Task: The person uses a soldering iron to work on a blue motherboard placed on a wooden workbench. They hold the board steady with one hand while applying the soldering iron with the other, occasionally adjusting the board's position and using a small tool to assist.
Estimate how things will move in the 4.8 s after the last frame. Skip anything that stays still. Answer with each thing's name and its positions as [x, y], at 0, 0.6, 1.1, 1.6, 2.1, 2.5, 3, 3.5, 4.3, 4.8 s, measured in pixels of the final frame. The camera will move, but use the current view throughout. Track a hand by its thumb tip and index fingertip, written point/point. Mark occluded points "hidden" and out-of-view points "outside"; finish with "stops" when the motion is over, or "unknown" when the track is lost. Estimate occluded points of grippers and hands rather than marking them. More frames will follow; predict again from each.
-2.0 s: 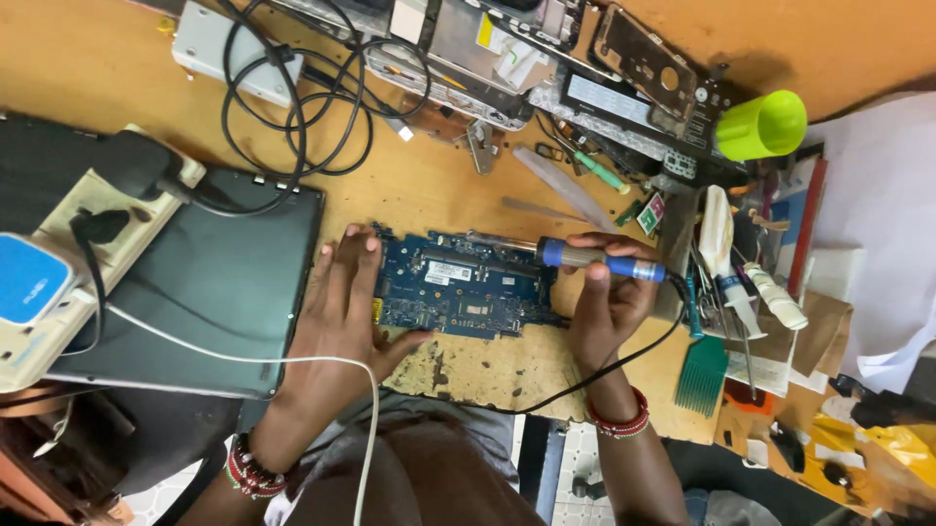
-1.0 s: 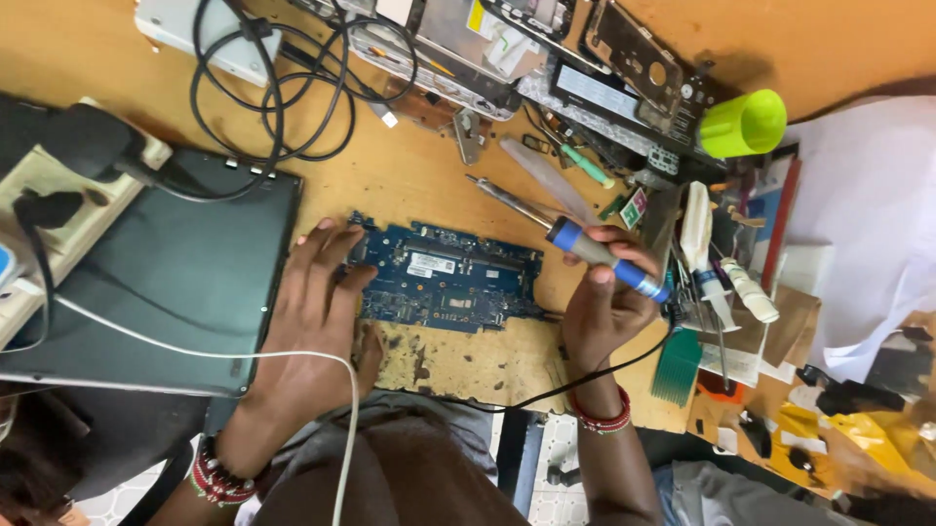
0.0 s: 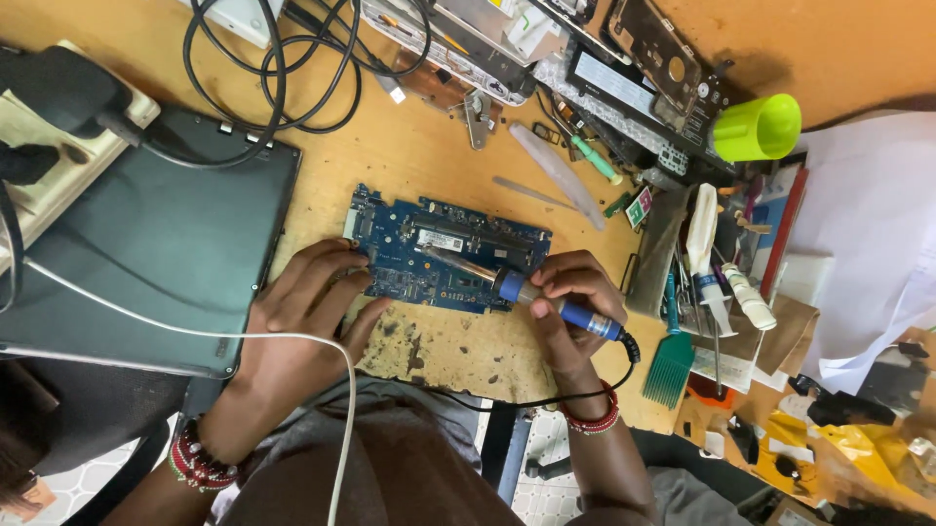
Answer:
blue and grey soldering iron: [528, 294] [519, 294] [516, 295] [501, 306] [499, 310] [501, 309] [530, 299] [515, 295] stops
right hand: [536, 299]/[544, 294] [524, 301]/[532, 296] [524, 302]/[531, 297] [514, 320]/[521, 313] [511, 324]/[516, 317] [514, 323]/[520, 316] [541, 308]/[553, 307] [524, 302]/[534, 299] [525, 297]/[533, 296] [531, 305]/[540, 307]

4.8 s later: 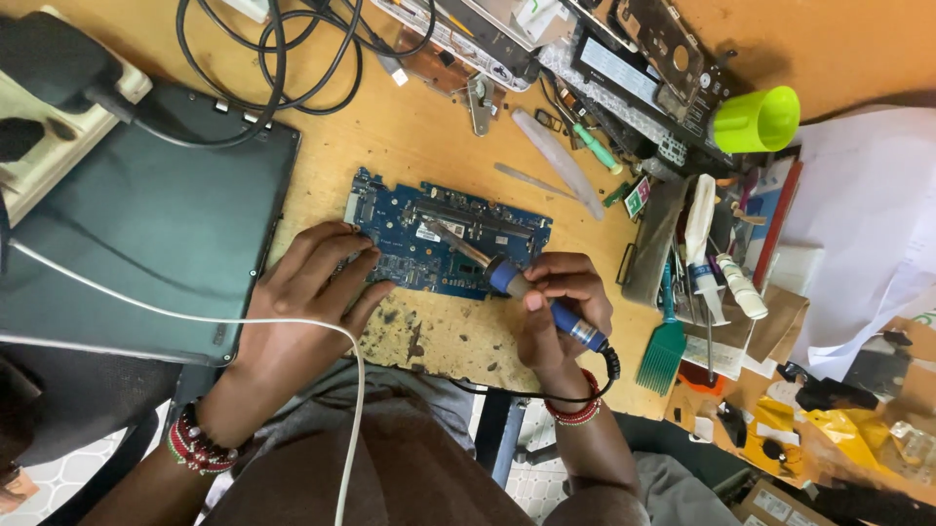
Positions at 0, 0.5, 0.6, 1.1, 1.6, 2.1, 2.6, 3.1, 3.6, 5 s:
blue and grey soldering iron: [518, 285] [736, 301] [735, 343] [620, 382] [594, 357] [564, 340] [568, 336] [583, 322] [591, 318] [650, 339]
blue motherboard: [443, 243] [455, 253] [460, 262] [463, 254] [461, 257] [463, 251] [461, 252] [465, 253] [462, 251] [457, 247]
left hand: [399, 279]/[378, 258] [403, 290]/[379, 265] [410, 303]/[383, 269] [412, 302]/[395, 263] [408, 303]/[396, 265] [410, 295]/[395, 264] [417, 297]/[386, 270] [419, 297]/[390, 271] [413, 296]/[390, 267] [414, 293]/[382, 267]
right hand: [540, 294]/[547, 296] [744, 331]/[747, 324] [728, 358]/[738, 359] [609, 392]/[625, 397] [587, 369]/[612, 369] [555, 355]/[583, 354] [569, 358]/[589, 349] [585, 335]/[601, 331] [592, 328]/[609, 323] [673, 352]/[670, 358]

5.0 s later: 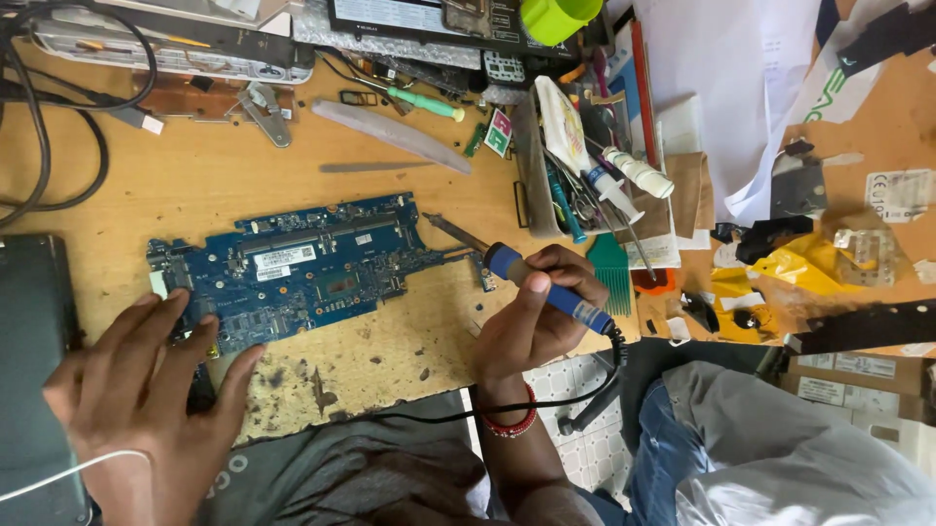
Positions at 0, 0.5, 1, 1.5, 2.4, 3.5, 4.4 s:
blue and grey soldering iron: [519, 272] [512, 268] [509, 267] [505, 264] [504, 263] stops
right hand: [543, 275]/[552, 281] [532, 268]/[542, 272] [530, 268]/[541, 272] [529, 267]/[537, 270] [526, 263]/[537, 270] [511, 265]/[524, 274] [519, 267]/[531, 276]

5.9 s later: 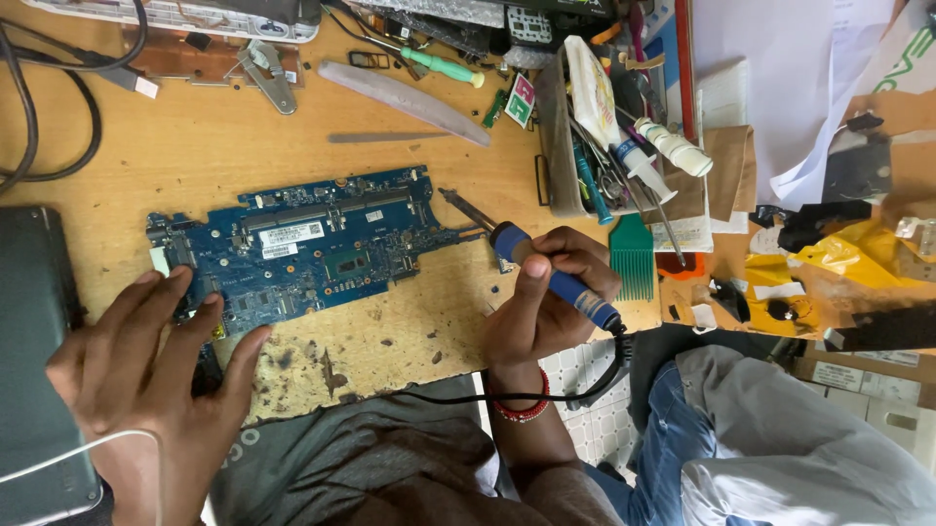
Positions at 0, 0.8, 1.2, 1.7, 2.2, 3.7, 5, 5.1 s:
blue and grey soldering iron: [524, 253] [560, 260] [553, 290] [555, 288] [562, 284] [554, 284] [542, 293] [540, 294]
blue motherboard: [301, 248] [300, 255] [303, 254] [286, 235] [277, 224] [312, 236] stops
right hand: [542, 258]/[555, 270] [584, 278]/[599, 278] [567, 308]/[594, 300] [567, 307]/[584, 294] [570, 301]/[583, 287] [591, 305]/[612, 272] [575, 323]/[595, 292] [573, 324]/[592, 293]

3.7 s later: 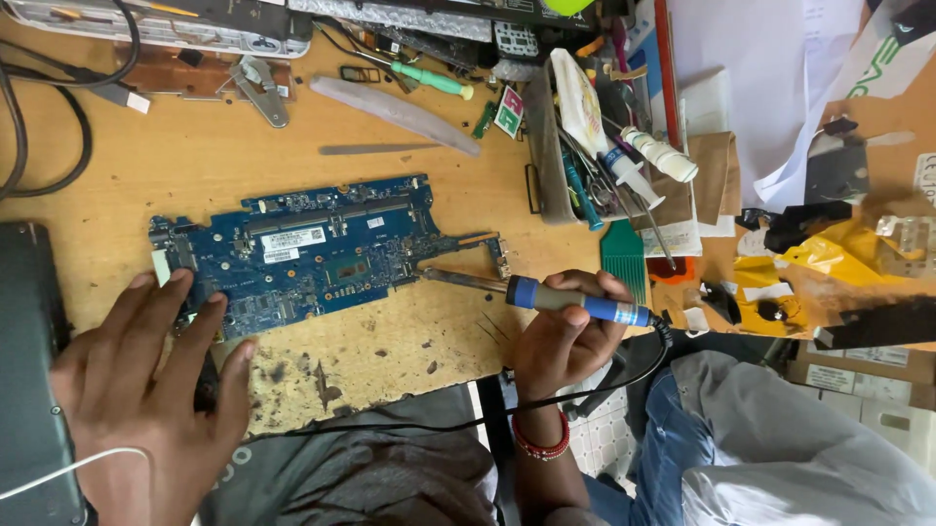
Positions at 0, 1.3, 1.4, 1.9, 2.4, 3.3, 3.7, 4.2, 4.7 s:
blue and grey soldering iron: [546, 297] [534, 306] [533, 308] [529, 313] [524, 316] [523, 317] [522, 317] [525, 318] [563, 297]
left hand: [254, 340]/[222, 306] [267, 359]/[269, 315] [284, 365]/[282, 319] [296, 365]/[282, 319] [296, 367]/[283, 319] [297, 366]/[280, 317] [294, 366]/[279, 318] [292, 367]/[278, 316] [281, 371]/[260, 317]
right hand: [583, 317]/[603, 284] [568, 335]/[586, 303] [565, 336]/[584, 305] [560, 346]/[584, 313] [554, 352]/[581, 323] [552, 354]/[580, 323] [552, 352]/[580, 323] [556, 356]/[583, 325] [590, 338]/[620, 318]

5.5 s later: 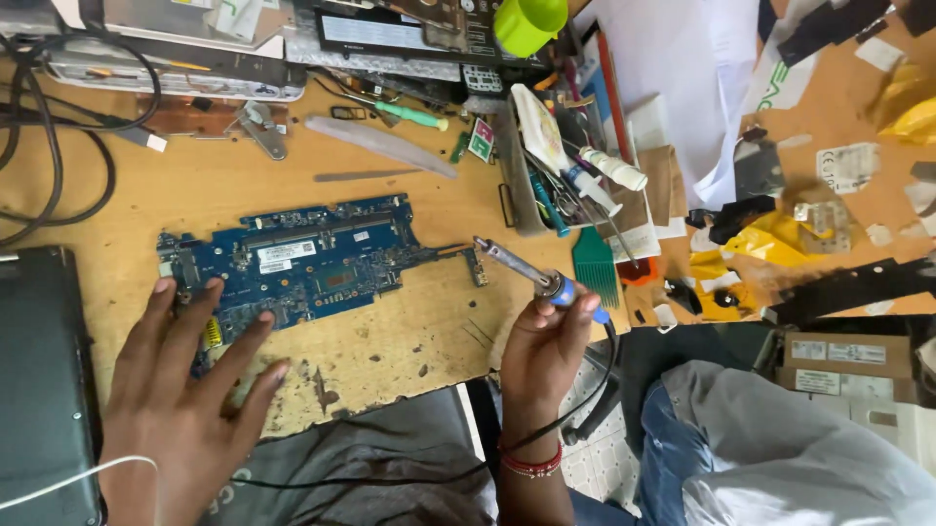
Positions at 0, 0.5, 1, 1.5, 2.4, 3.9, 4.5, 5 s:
blue and grey soldering iron: [567, 294] [560, 289] [454, 339] [338, 368] [288, 386] [311, 386] stops
flat grey knife-shaped file: [382, 143] [382, 143] [382, 143] [382, 143] [387, 149] [412, 201] [382, 250] [413, 180]
left hand: [282, 370]/[269, 322] [280, 368]/[266, 319] [325, 425]/[321, 372] [363, 432]/[342, 371] [300, 396]/[327, 397] [326, 394]/[343, 378] [321, 389]/[339, 372] [326, 387]/[341, 380]
right hand: [593, 303]/[573, 294] [591, 296]/[569, 295] [437, 363]/[460, 364] [372, 436]/[358, 424] [425, 168]/[406, 132] [454, 215]/[426, 192] [425, 245]/[408, 237] [454, 200]/[440, 183]

